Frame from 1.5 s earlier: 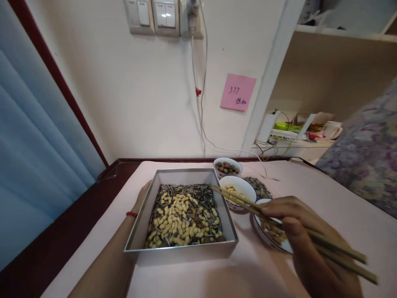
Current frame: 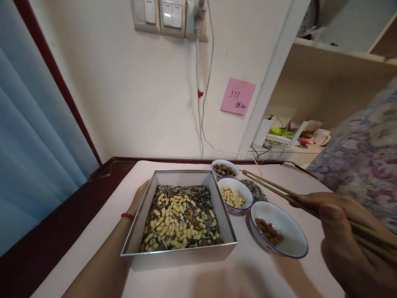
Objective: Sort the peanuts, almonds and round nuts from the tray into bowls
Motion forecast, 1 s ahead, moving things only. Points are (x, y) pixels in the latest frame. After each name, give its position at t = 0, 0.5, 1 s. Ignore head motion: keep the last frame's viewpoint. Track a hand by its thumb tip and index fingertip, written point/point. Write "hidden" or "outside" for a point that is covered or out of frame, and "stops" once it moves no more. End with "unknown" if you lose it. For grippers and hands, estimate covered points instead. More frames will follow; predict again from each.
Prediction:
pair of wooden chopsticks: (316, 210) (307, 219) (222, 214)
right hand: (318, 204)/(300, 202) (303, 210)/(284, 206) (216, 208)/(216, 222)

